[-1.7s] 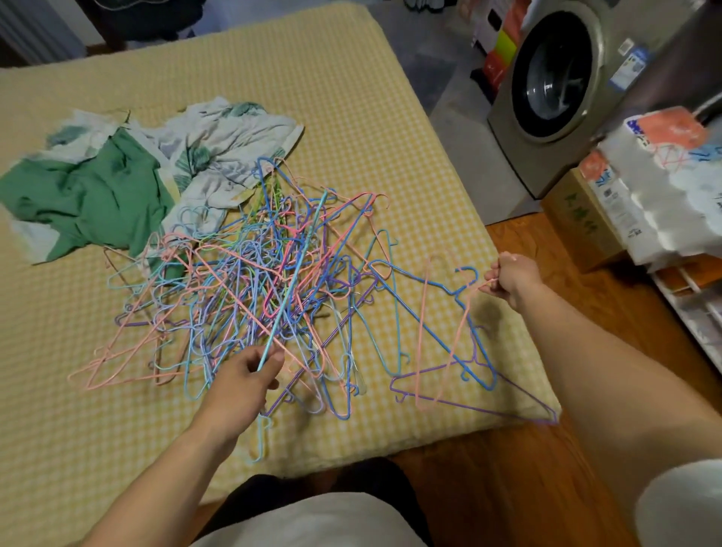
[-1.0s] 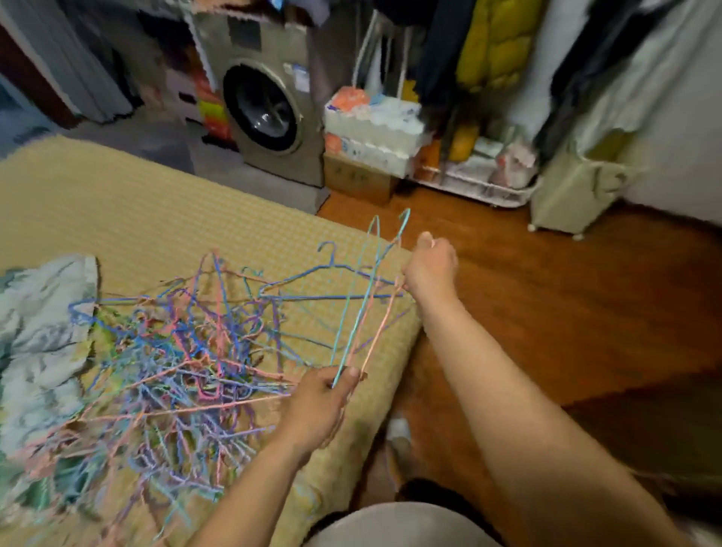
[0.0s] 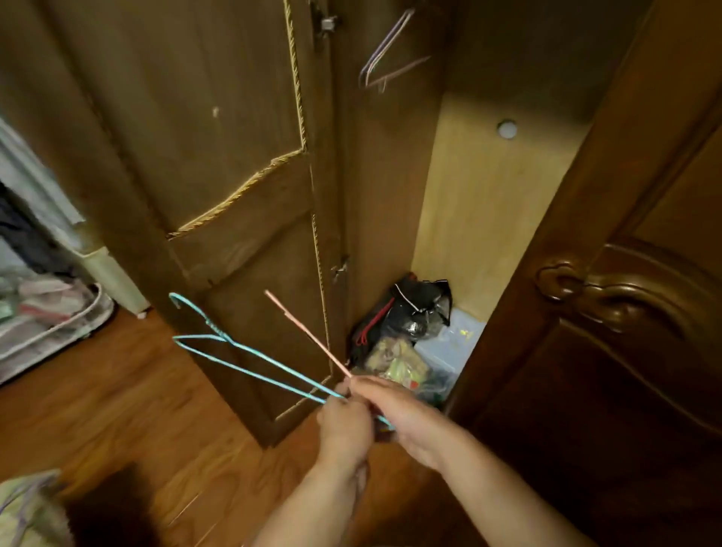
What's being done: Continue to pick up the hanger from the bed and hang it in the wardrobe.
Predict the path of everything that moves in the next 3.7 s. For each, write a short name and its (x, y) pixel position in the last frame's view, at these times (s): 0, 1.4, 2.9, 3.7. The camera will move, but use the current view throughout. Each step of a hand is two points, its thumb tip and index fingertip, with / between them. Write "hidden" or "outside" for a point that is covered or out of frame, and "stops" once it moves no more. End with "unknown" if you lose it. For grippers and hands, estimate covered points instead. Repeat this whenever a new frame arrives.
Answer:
light blue hanger: (254, 361) outside (400, 18) (384, 32)
peach pink hanger: (314, 338) (465, 14) (412, 1) (391, 37)
left hand: (363, 386)/(374, 385) (398, 65)/(412, 58) (384, 59)/(389, 53) (275, 185)/(283, 179)
right hand: (351, 378)/(339, 381) (473, 80)/(456, 116) (411, 68)/(420, 40) (325, 178)/(309, 173)

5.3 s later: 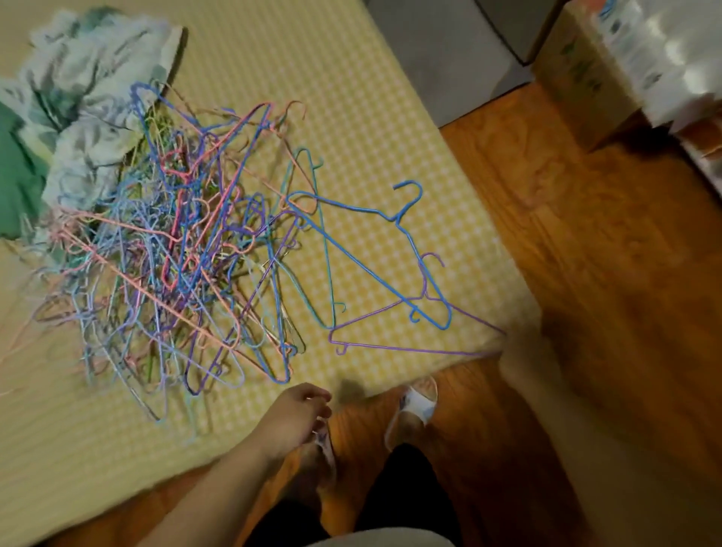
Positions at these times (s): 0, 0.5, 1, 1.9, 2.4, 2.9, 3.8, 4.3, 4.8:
purple hanger: (417, 325) (436, 337) (449, 415) (200, 346) (205, 300) (149, 463) hidden hidden hidden
blue hanger: (381, 248) (381, 248) (381, 248) (374, 252) (369, 273) outside hidden hidden hidden
left hand: (320, 403)/(329, 405) (337, 410)/(347, 413) (362, 393)/(340, 373) (167, 409)/(199, 405) (169, 348)/(192, 344) (136, 479)/(177, 441) unknown

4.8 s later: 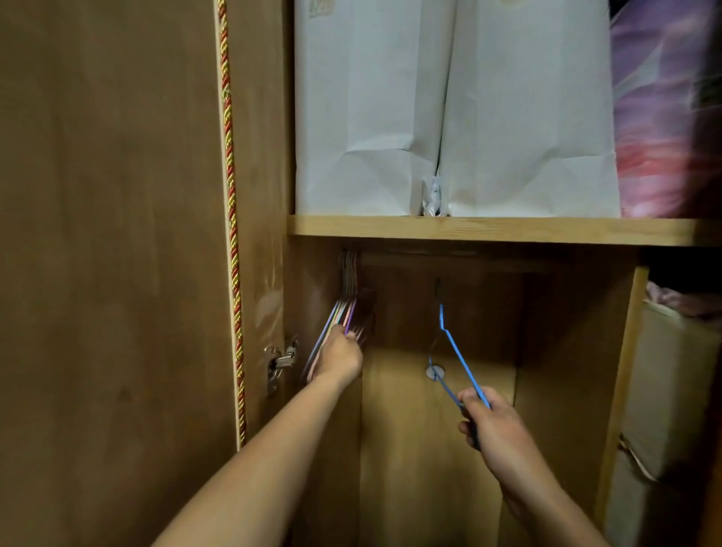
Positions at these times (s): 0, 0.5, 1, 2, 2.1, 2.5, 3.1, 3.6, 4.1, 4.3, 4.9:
purple hanger: (351, 316) (355, 333) (336, 330) (372, 356) (372, 356) hidden hidden hidden hidden hidden hidden
blue hanger: (453, 355) (399, 324) (362, 321) (377, 360) (377, 360) hidden hidden hidden hidden hidden hidden
left hand: (351, 331)/(353, 339) (346, 374)/(342, 351) (333, 375)/(328, 348) outside outside unknown
right hand: (464, 389)/(453, 404) (389, 345)/(388, 356) (356, 338)/(363, 346) (328, 491)/(323, 470) outside unknown

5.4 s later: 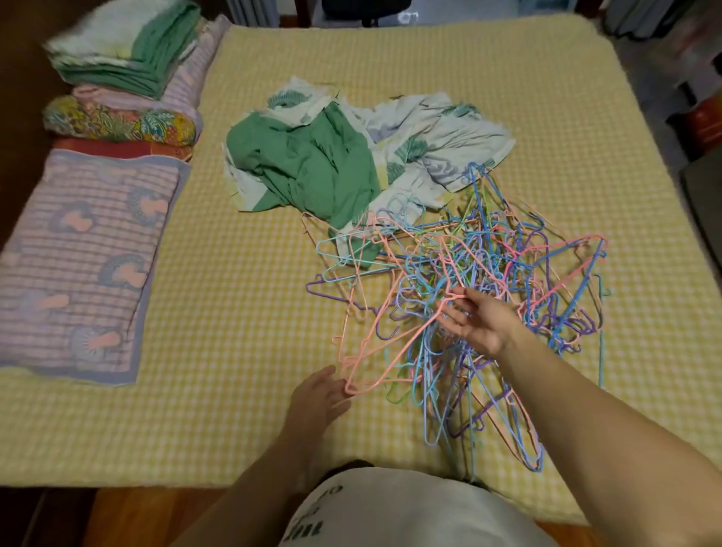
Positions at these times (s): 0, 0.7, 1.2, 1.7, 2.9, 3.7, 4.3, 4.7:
pink hanger: (400, 316) (398, 296) (397, 305) (423, 315) (339, 252) (550, 253) (468, 271) (458, 275)
turquoise hanger: (587, 333) (587, 333) (587, 333) (587, 333) (587, 333) (587, 333) (587, 333) (638, 347)
left hand: (333, 385)/(339, 374) (368, 380)/(379, 370) (368, 380)/(381, 381) (367, 380)/(376, 379) (349, 385)/(348, 379) (509, 373)/(488, 298) (519, 352)/(513, 336) (518, 353)/(511, 341)
right hand: (464, 293)/(450, 295) (446, 244)/(434, 255) (438, 249)/(429, 256) (486, 301)/(475, 298) (408, 231)/(392, 238) (685, 263)/(658, 253) (586, 427)/(607, 420) (626, 428)/(637, 426)

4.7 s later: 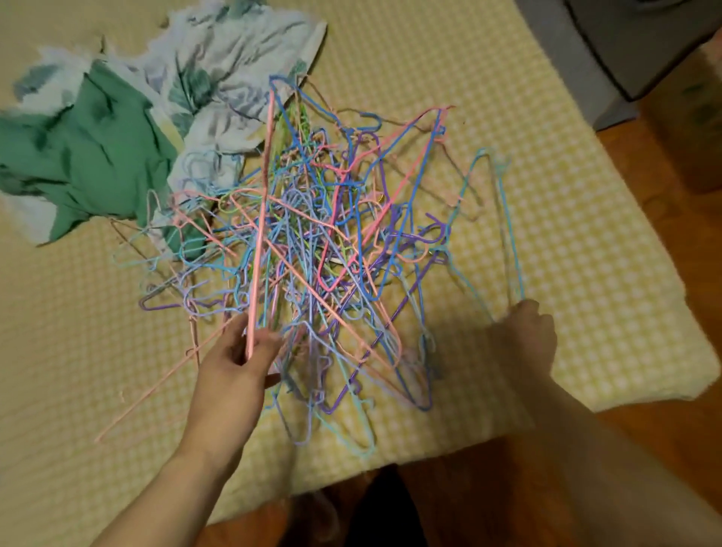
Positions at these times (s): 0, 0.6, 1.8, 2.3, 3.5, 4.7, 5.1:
pink hanger: (261, 231) (276, 242) hidden hidden hidden hidden hidden
turquoise hanger: (485, 237) (590, 276) hidden hidden hidden hidden hidden
left hand: (273, 328)/(271, 312) (283, 380)/(287, 337) unknown
right hand: (502, 331)/(516, 323) (576, 399)/(624, 387) unknown

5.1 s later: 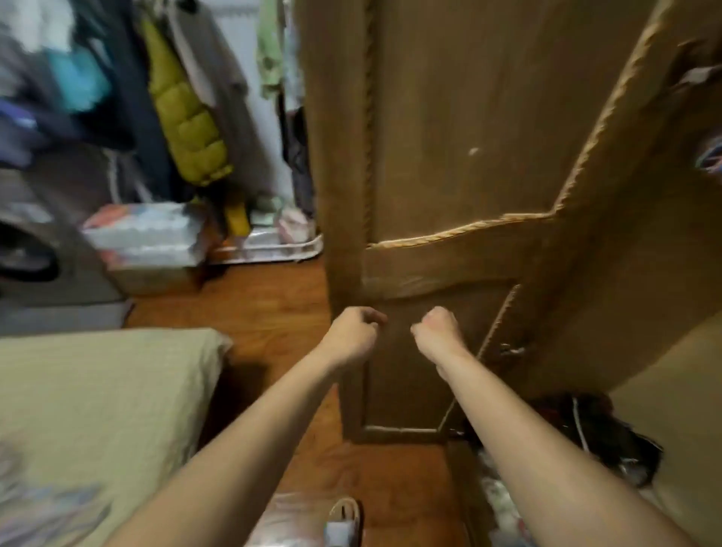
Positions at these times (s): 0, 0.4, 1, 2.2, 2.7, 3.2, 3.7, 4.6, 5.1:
left hand: (374, 323)/(389, 325) outside outside outside outside outside outside outside outside
right hand: (416, 327)/(421, 320) (87, 486)/(74, 497) outside outside outside outside outside outside outside

